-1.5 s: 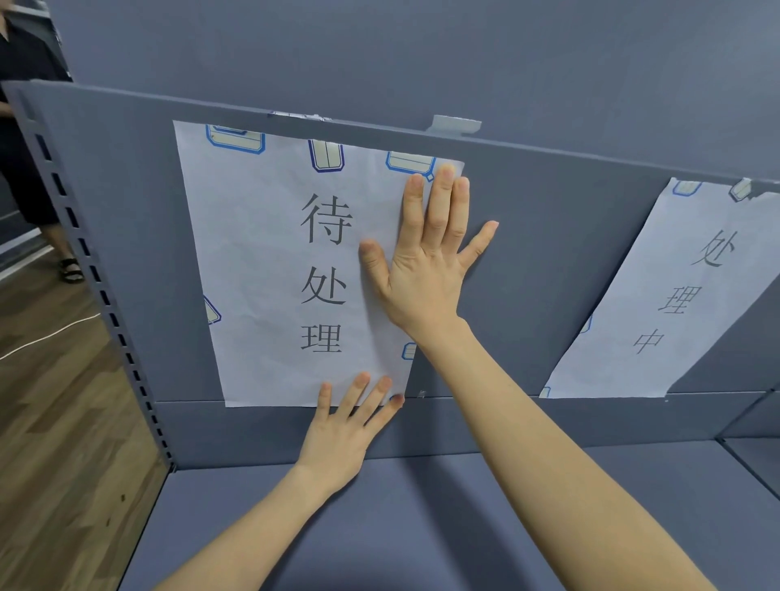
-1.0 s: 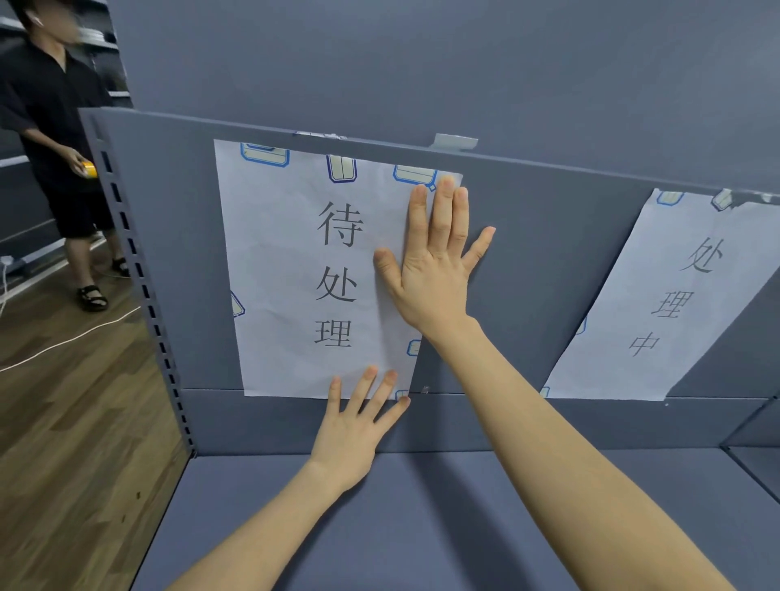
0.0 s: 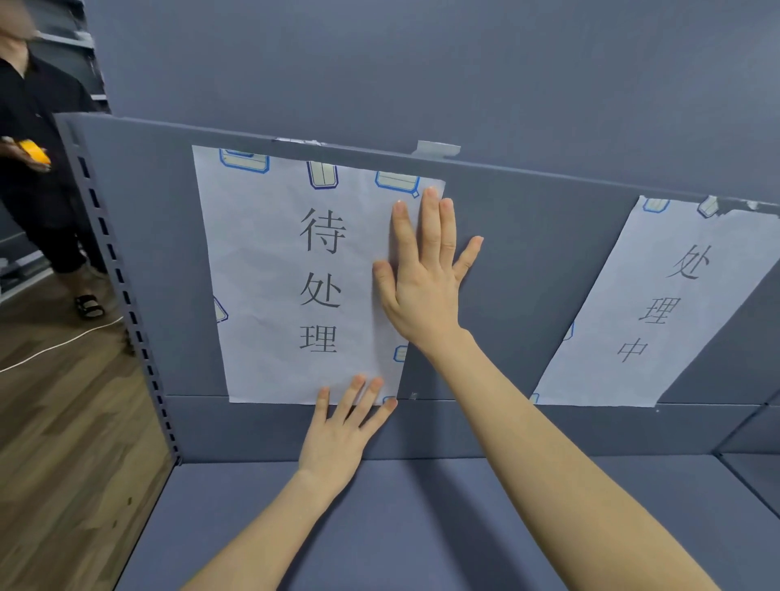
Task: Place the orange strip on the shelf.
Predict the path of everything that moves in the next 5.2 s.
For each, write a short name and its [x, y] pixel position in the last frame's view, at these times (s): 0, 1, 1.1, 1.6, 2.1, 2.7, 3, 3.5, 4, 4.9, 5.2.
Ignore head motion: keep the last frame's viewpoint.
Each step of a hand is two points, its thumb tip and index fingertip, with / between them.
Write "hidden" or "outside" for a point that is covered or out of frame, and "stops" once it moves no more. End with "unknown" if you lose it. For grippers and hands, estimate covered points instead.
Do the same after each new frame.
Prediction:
left hand: [336, 455]/[383, 393] [267, 493]/[261, 403] [266, 497]/[262, 406] [278, 474]/[265, 395] [310, 222]/[239, 148] [317, 229]/[244, 152] [319, 321]/[299, 244] [359, 519]/[371, 454] outside/[689, 579] outside outside
right hand: [387, 256]/[403, 199] [391, 255]/[404, 199] [389, 255]/[402, 201] [390, 256]/[402, 200] [388, 255]/[409, 197] [377, 246]/[411, 192] [387, 277]/[408, 224] [490, 501]/[499, 456] outside outside outside

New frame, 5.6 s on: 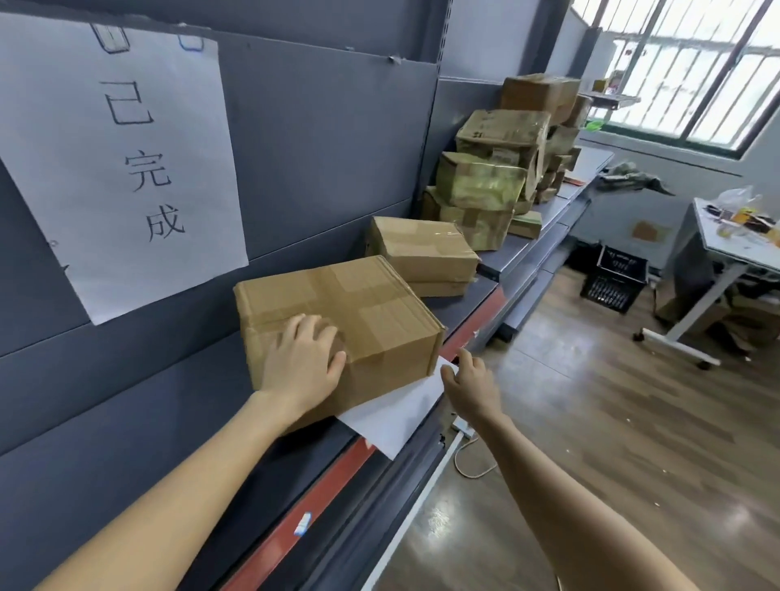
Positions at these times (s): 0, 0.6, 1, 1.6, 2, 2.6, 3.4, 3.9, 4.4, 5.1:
white paper sign reading 异常: [396, 414] [398, 415] [392, 409] [444, 365] [485, 331] [502, 323] [456, 295] [466, 270] [447, 216] [464, 212]
large flat cardboard box: [339, 335] [320, 342] [315, 339] stops
small cardboard box: [422, 256] [422, 256] [422, 256] [422, 256] [422, 256] [422, 256] [422, 256] [422, 256] [415, 257] [405, 258]
left hand: [341, 345]/[336, 322] [393, 379]/[378, 343] [386, 370]/[370, 333] [439, 324]/[429, 309] [461, 304]/[451, 290] [476, 284]/[483, 285] [444, 247]/[456, 250] [433, 240]/[441, 237] [373, 248]/[363, 247] [387, 238]/[376, 252]
right hand: [446, 366]/[453, 359] [445, 357]/[455, 363] [438, 354]/[441, 356] [463, 318]/[476, 321] [508, 290]/[537, 295] [525, 284]/[501, 302] [493, 293]/[491, 304] [510, 276]/[511, 274] [485, 210]/[487, 212] [491, 212]/[498, 209]

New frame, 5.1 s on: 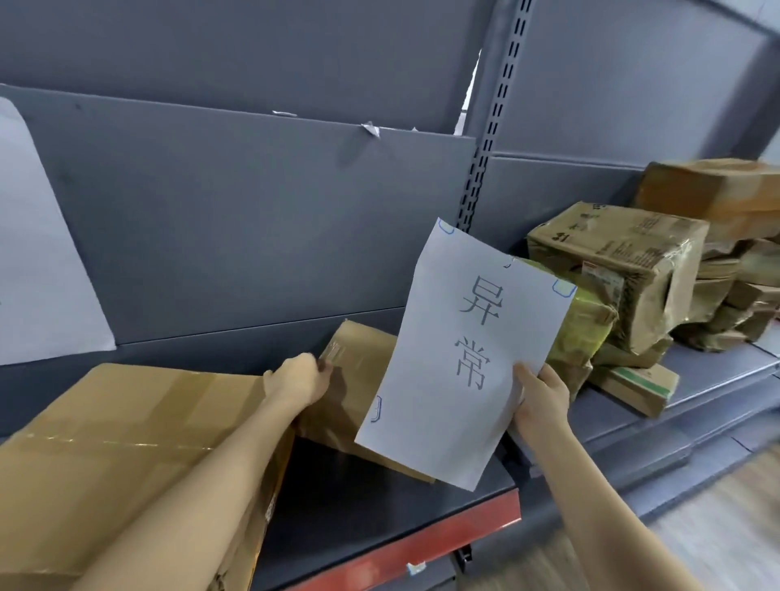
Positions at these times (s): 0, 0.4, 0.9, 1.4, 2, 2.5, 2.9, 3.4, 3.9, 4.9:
white paper sign reading 异常: [463, 353] [473, 364] [488, 386] [493, 418] [442, 458] [456, 448] [411, 407] [366, 443] [361, 420] [365, 262]
small cardboard box: [360, 390] [366, 392] [374, 413] [373, 406] [356, 417] [358, 394] [276, 328] [103, 402] [100, 406] [102, 388]
left hand: [326, 358]/[313, 371] [322, 359]/[312, 362] [335, 362]/[328, 366] [353, 378]/[336, 387] [359, 397]/[365, 419] [368, 405]/[365, 412] [276, 373]/[249, 363] outside [229, 383]/[169, 325] [371, 238]/[367, 192]
right hand: [512, 368]/[518, 369] [527, 380]/[532, 380] [546, 396]/[545, 392] [560, 435]/[557, 432] [502, 448]/[495, 443] [509, 430]/[501, 425] [474, 388]/[473, 386] [428, 408]/[427, 407] [430, 395]/[426, 394] [419, 252]/[436, 258]

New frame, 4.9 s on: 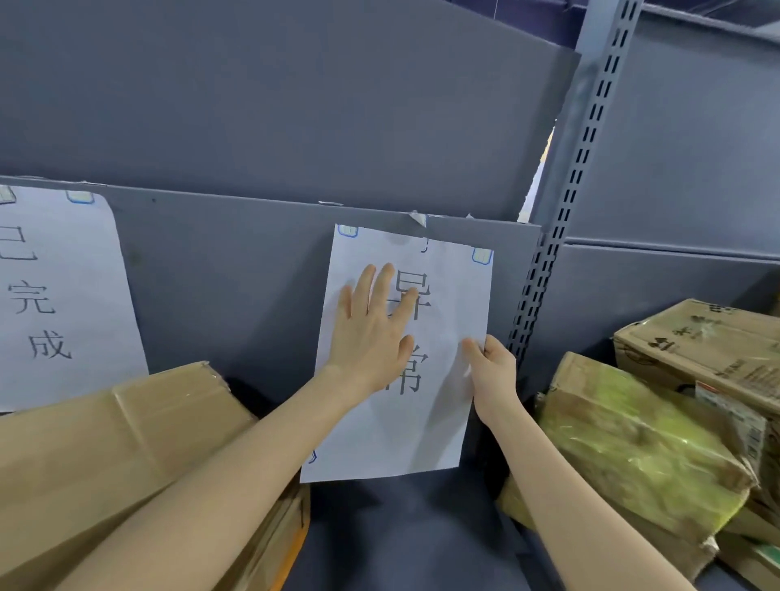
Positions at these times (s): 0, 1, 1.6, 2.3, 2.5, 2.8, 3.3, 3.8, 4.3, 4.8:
white paper sign reading 异常: [400, 353] [395, 313] [387, 319] [386, 317] [385, 318] [384, 315] [381, 309] stops
left hand: [408, 329]/[409, 280] [377, 307]/[382, 254] [372, 302]/[370, 247] [375, 298]/[373, 242] [375, 299]/[372, 242] [377, 297]/[373, 242] [375, 296]/[371, 241] [380, 294]/[375, 238] stops
right hand: [466, 347]/[483, 358] [469, 271]/[468, 281] [459, 264]/[461, 278] [460, 263]/[461, 277] [461, 260]/[463, 274] [451, 272]/[460, 250] [420, 286]/[444, 245] [450, 221]/[460, 213] stops

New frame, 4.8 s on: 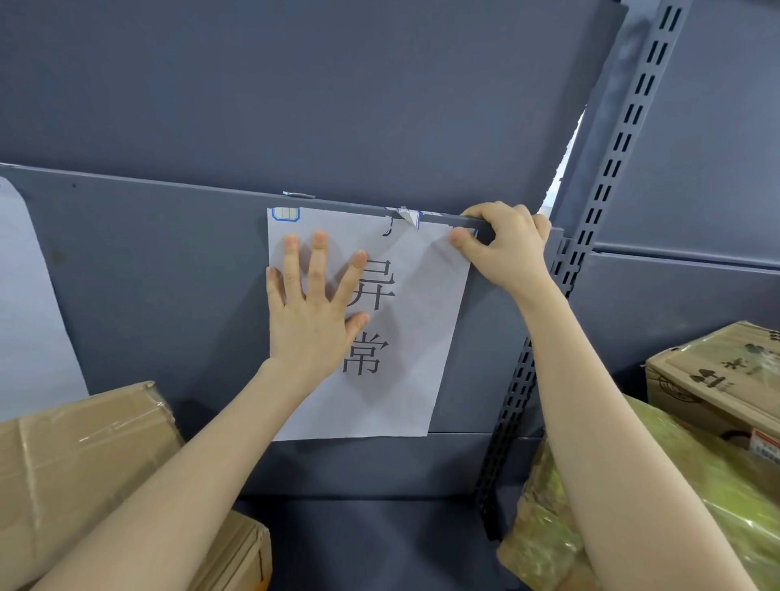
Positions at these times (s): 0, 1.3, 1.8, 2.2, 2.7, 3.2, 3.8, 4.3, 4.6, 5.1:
left hand: [365, 305]/[352, 240] [354, 303]/[326, 225] [386, 424]/[419, 376] [370, 449]/[422, 412] [364, 457]/[425, 415] [380, 480]/[408, 413] [357, 506]/[312, 446] [349, 452]/[288, 414] [353, 447]/[289, 413] [366, 440]/[298, 409]

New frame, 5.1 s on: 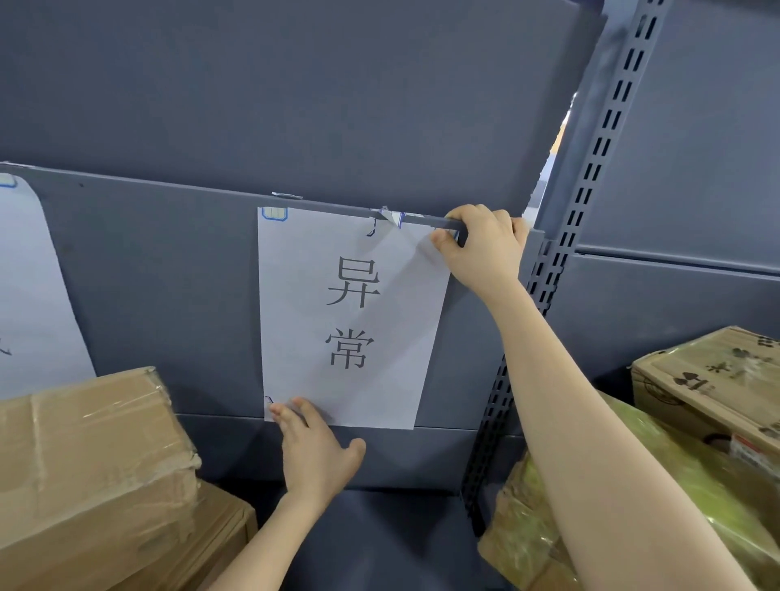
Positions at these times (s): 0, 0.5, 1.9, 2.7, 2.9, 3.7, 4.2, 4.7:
left hand: [353, 431]/[290, 399] [382, 295]/[368, 219] [382, 292]/[378, 242] [394, 276]/[392, 216] [392, 281]/[397, 219] [334, 275]/[308, 215] [395, 288]/[388, 216] [388, 309]/[380, 234]

